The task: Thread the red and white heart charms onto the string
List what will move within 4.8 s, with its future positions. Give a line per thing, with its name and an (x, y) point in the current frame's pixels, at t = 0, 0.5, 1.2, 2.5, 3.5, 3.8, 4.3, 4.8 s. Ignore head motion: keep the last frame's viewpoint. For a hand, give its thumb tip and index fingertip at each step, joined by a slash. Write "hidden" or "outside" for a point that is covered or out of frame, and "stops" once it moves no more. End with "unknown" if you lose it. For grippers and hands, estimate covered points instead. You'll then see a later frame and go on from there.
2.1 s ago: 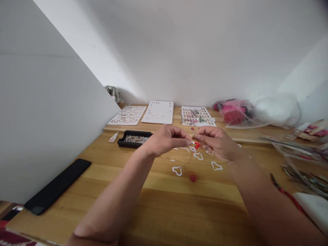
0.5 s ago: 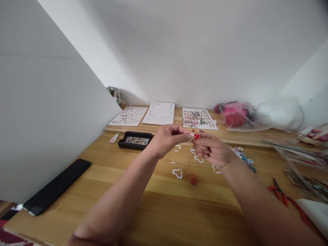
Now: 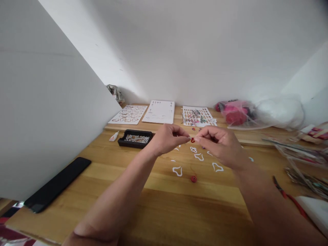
red and white heart charm on thin string: (193, 140) (197, 137) (199, 149) (197, 138) (195, 145) (197, 148) (195, 137) (190, 131)
left hand: (191, 138)/(188, 140) (194, 137)/(190, 137) (195, 148)/(193, 147) (194, 138)/(191, 139) (192, 143)/(189, 144) (194, 146)/(192, 146) (194, 136)/(190, 137) (188, 131)/(184, 133)

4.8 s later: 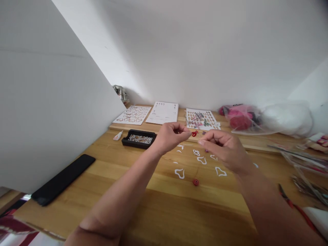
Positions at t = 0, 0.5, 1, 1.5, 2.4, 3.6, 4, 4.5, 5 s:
red and white heart charm on thin string: (194, 133) (203, 150) (198, 136) (195, 141) (193, 132) (202, 137) (203, 138) (199, 133) (199, 137)
left hand: (193, 133)/(188, 135) (201, 149)/(198, 149) (197, 136)/(193, 137) (193, 141)/(190, 142) (191, 132)/(187, 134) (199, 137)/(196, 138) (200, 138)/(197, 139) (197, 134)/(192, 136) (201, 138)/(195, 140)
right hand: (198, 141)/(202, 147) (202, 138)/(205, 142) (194, 142)/(197, 144) (198, 140)/(200, 145) (195, 141)/(199, 145) (196, 143)/(202, 146) (196, 142)/(201, 145) (206, 140)/(201, 129) (203, 137)/(202, 138)

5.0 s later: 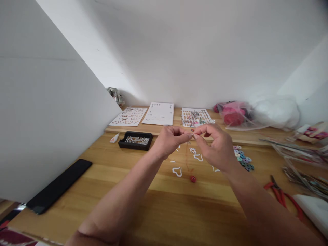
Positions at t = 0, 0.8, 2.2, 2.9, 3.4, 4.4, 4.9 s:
red and white heart charm on thin string: (193, 135) (194, 160) (192, 196) (197, 209) (193, 204) (192, 202) (195, 207)
left hand: (194, 135)/(189, 138) (193, 161)/(189, 161) (192, 196)/(185, 194) (196, 212)/(188, 206) (190, 202)/(183, 199) (192, 201)/(186, 201) (195, 210)/(189, 205)
right hand: (197, 134)/(196, 136) (210, 153)/(208, 148) (205, 213)/(194, 203) (197, 191)/(193, 192) (196, 202)/(196, 206) (197, 215)/(194, 216) (194, 191)/(194, 194)

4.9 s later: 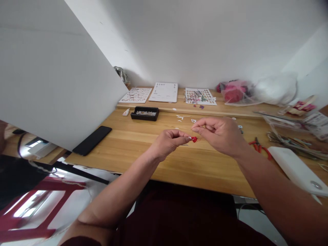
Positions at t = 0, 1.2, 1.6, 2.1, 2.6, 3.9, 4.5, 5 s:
red and white heart charm on thin string: (194, 139) (192, 135) (191, 138) (193, 137) (196, 145) (191, 137) (194, 138) (199, 151)
left hand: (194, 138)/(190, 140) (190, 135)/(186, 138) (191, 138)/(187, 139) (191, 137)/(187, 139) (194, 144)/(190, 145) (189, 137)/(186, 139) (192, 139)/(188, 140) (197, 150)/(193, 151)
right hand: (194, 128)/(194, 132) (189, 139)/(192, 142) (194, 141)/(194, 145) (191, 141)/(193, 144) (195, 137)/(197, 141) (191, 150)/(196, 156) (192, 146)/(195, 149) (195, 139)/(199, 143)

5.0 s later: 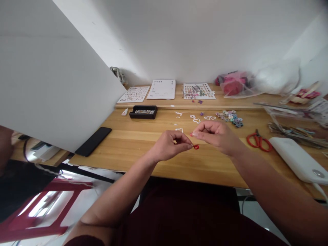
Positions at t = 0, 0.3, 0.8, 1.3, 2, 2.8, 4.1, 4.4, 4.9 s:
red and white heart charm on thin string: (196, 146) (194, 140) (192, 140) (187, 143) (188, 135) (183, 131) (190, 131) stops
left hand: (194, 146)/(191, 147) (191, 141)/(189, 140) (190, 142)/(189, 138) (184, 140)/(184, 141) (186, 137)/(182, 137) (182, 131)/(178, 133) (188, 137)/(184, 135) (188, 137)/(185, 134) (187, 132)/(184, 135)
right hand: (192, 134)/(196, 139) (191, 140)/(194, 141) (192, 141)/(196, 142) (195, 134)/(197, 137) (183, 142)/(190, 146) (181, 136)/(182, 132) (187, 131)/(191, 133) stops

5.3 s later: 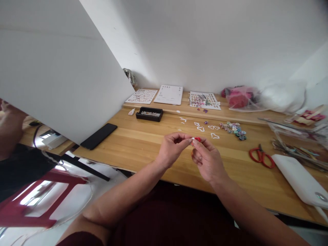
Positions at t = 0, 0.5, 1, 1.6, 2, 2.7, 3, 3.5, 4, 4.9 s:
red and white heart charm on thin string: (197, 139) (192, 138) (198, 151) (192, 142) (201, 152) (197, 143) (197, 142) (198, 143) (199, 142) (201, 146)
left hand: (194, 139)/(191, 138) (190, 137)/(187, 140) (196, 148)/(193, 149) (190, 140)/(188, 142) (199, 149)/(194, 150) (194, 142)/(191, 143) (194, 142)/(191, 145) (197, 142)/(192, 145) (196, 142)/(193, 146) (192, 147)/(192, 147)
right hand: (193, 140)/(196, 142) (194, 145)/(194, 148) (196, 138)/(197, 141) (194, 153)/(194, 156) (196, 142)/(199, 146) (195, 147)/(195, 151) (196, 147)/(196, 140) (193, 147)/(195, 134) (194, 142)/(196, 138) (197, 147)/(201, 150)

